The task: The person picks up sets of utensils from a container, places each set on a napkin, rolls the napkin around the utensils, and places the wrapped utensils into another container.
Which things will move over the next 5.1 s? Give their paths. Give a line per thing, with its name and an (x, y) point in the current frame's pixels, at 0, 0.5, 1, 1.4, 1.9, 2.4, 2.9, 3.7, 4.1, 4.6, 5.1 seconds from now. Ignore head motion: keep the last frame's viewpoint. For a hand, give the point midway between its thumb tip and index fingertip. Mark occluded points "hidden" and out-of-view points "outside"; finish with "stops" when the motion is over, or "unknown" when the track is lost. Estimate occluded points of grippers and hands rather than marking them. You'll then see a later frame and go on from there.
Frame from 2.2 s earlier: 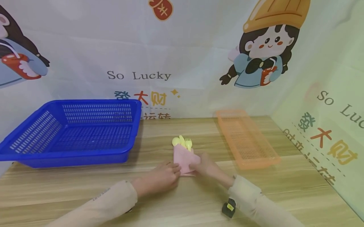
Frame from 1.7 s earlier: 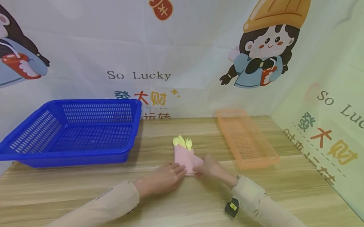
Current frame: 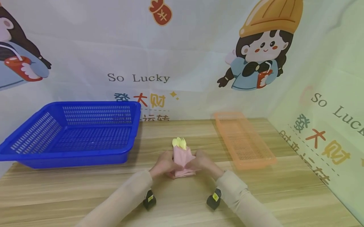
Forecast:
pink napkin bundle with yellow utensils: (183, 158) (182, 156) (184, 140) (184, 137) (178, 135) (174, 134) (173, 136) (171, 140) stops
left hand: (177, 162) (177, 163) (179, 153) (180, 152) (179, 147) (179, 144) (178, 143) (173, 135) (174, 134) (175, 138) (175, 138)
right hand: (184, 162) (183, 160) (184, 148) (183, 146) (184, 147) (186, 147) (186, 148) (187, 151) (187, 149) (183, 152) (182, 151)

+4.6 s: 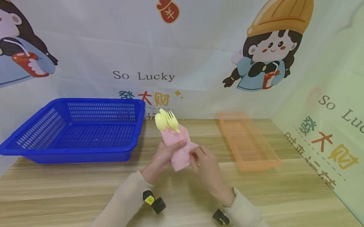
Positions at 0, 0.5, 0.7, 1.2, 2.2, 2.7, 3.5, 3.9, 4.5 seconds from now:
pink napkin bundle with yellow utensils: (175, 141) (174, 141) (174, 140) (175, 141) (179, 141) (183, 143) (183, 143) (181, 138) (179, 136)
left hand: (179, 137) (178, 138) (179, 138) (179, 140) (182, 140) (185, 144) (185, 153) (183, 148) (181, 145)
right hand: (187, 152) (185, 150) (185, 151) (185, 153) (180, 156) (174, 157) (178, 159) (179, 155) (184, 152)

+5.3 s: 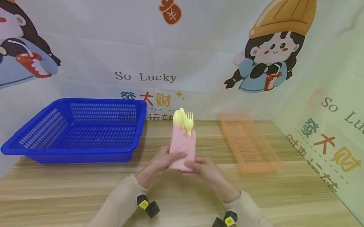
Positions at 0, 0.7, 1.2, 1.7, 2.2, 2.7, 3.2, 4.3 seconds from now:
pink napkin bundle with yellow utensils: (183, 141) (183, 140) (182, 140) (180, 143) (179, 147) (156, 126) (120, 113) (115, 130)
left hand: (181, 151) (182, 152) (180, 151) (178, 153) (176, 155) (155, 135) (123, 121) (115, 130)
right hand: (180, 159) (179, 160) (180, 162) (179, 165) (179, 165) (172, 151) (149, 139) (136, 132)

